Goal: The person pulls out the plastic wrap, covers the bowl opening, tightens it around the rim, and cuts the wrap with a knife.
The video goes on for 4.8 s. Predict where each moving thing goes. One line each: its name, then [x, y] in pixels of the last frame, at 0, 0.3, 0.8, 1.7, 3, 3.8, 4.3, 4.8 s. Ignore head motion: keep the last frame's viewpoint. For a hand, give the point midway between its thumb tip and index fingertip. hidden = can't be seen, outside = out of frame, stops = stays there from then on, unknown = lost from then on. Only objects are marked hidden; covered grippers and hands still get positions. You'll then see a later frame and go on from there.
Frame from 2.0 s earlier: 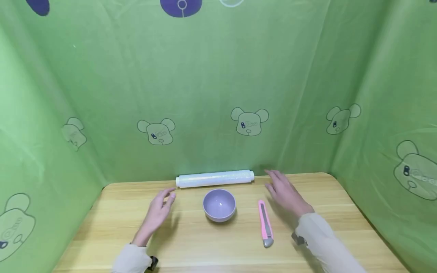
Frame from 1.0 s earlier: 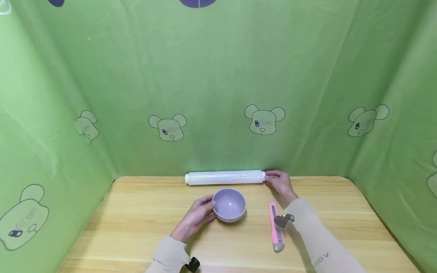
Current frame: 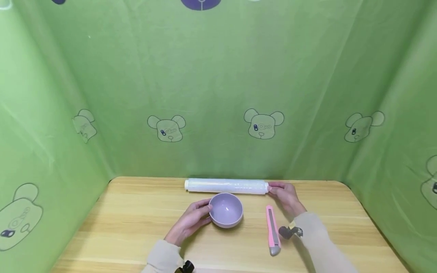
right hand: [278, 186] [278, 187] [278, 187] [254, 182] [243, 181] [248, 182] [247, 183] [255, 182]

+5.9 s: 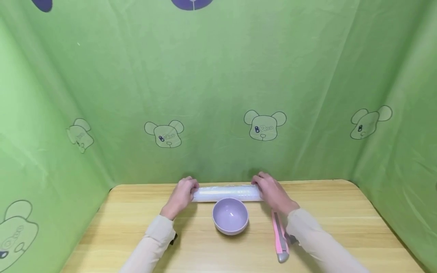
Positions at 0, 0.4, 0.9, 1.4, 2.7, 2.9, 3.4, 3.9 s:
left hand: [207, 189] [208, 187] [207, 184] [208, 181] [204, 167] [203, 164] [202, 161] [202, 156]
right hand: [264, 185] [269, 187] [268, 184] [269, 180] [270, 168] [270, 165] [270, 161] [271, 156]

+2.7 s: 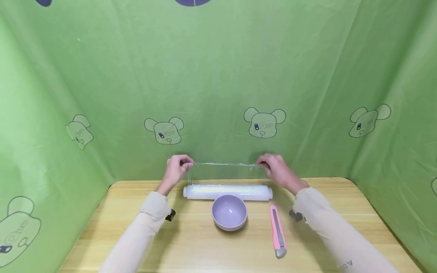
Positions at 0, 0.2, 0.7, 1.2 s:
left hand: [203, 163] [203, 161] [202, 158] [201, 153]
right hand: [269, 165] [269, 163] [270, 158] [270, 153]

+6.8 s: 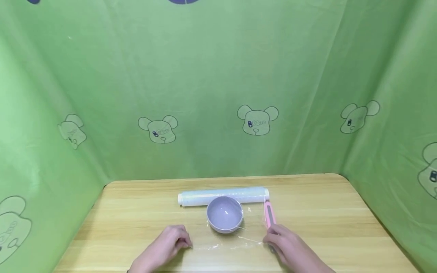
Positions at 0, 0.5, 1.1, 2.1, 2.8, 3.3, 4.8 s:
purple bowl: [225, 215] [225, 215] [225, 215] [224, 213] [224, 213] [224, 213] [215, 209]
left hand: [202, 243] [203, 237] [207, 224] [219, 215] [220, 213] [220, 216] [209, 206]
right hand: [274, 242] [271, 232] [262, 223] [252, 214] [252, 212] [266, 205] [253, 193]

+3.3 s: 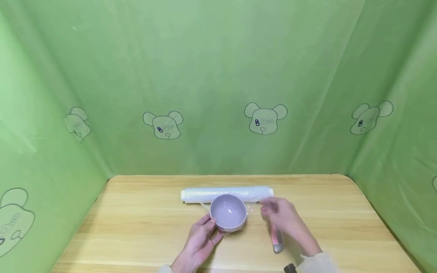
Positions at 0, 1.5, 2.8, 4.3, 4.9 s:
roll of plastic wrap: [227, 193] [232, 194] [246, 219] stops
purple bowl: [228, 212] [220, 208] [219, 211] stops
left hand: [224, 214] [213, 204] [219, 195] [224, 211] [222, 211]
right hand: [271, 205] [257, 192] [262, 224] [254, 208] [256, 208]

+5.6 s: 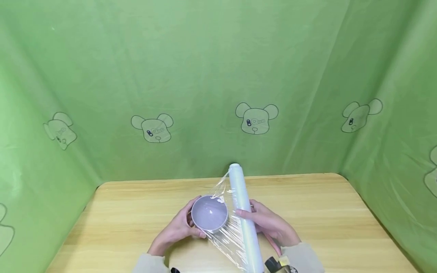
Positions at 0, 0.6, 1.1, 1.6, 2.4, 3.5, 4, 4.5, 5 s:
roll of plastic wrap: [244, 215] [243, 216] [245, 217] [247, 219] [248, 221] stops
right hand: [249, 207] [251, 202] [254, 203] [256, 205] [257, 206] [258, 206] [259, 204] [261, 204] [290, 207]

